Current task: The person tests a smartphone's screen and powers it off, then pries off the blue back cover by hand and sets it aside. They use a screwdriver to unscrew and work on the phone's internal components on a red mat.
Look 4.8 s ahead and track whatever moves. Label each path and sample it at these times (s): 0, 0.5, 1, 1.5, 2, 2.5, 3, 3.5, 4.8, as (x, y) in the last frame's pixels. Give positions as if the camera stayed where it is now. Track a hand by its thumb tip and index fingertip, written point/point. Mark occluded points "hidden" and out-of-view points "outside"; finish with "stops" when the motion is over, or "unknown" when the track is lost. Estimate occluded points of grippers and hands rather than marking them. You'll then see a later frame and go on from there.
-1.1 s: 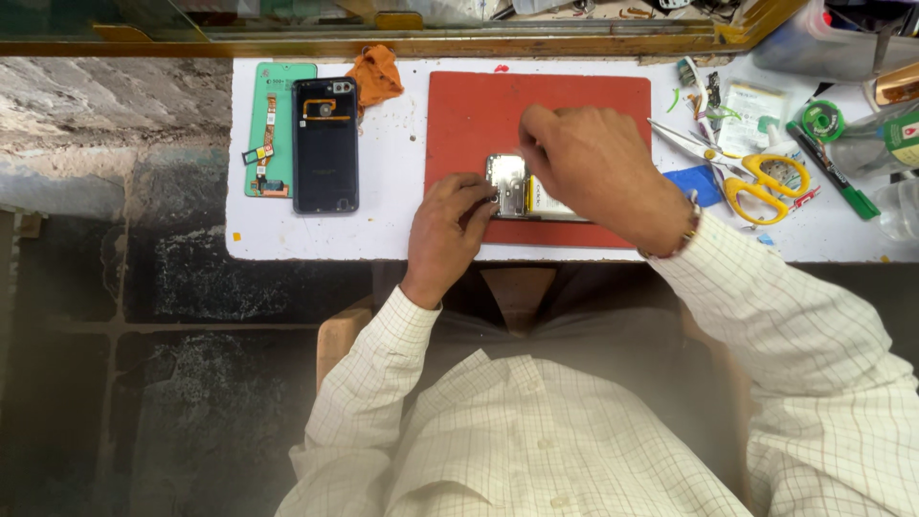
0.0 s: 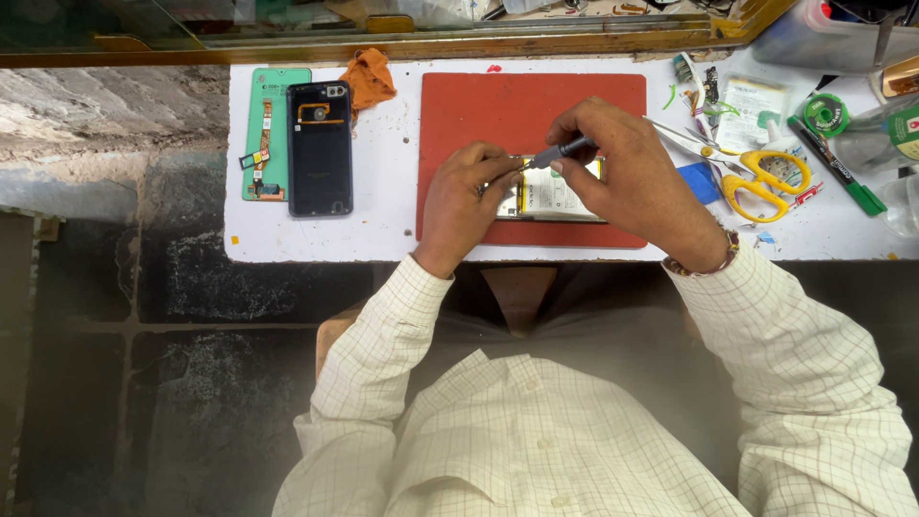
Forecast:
grey precision screwdriver: (559, 152) (557, 137) (540, 167) (520, 187) (524, 186) (528, 184) (589, 175) (560, 177) (549, 159)
left hand: (516, 176)/(519, 164) (490, 190)/(486, 166) (492, 235)/(474, 146) (487, 236)/(469, 148) (486, 230)/(468, 146) (488, 230)/(469, 150) (494, 230)/(472, 143) (494, 231)/(475, 136) (492, 231)/(468, 148)
right hand: (557, 166)/(559, 141) (555, 147)/(560, 118) (535, 176)/(541, 150) (515, 195)/(518, 171) (480, 207)/(495, 191) (527, 178)/(531, 166) (595, 172)/(599, 154) (560, 182)/(561, 155) (551, 167)/(558, 145)

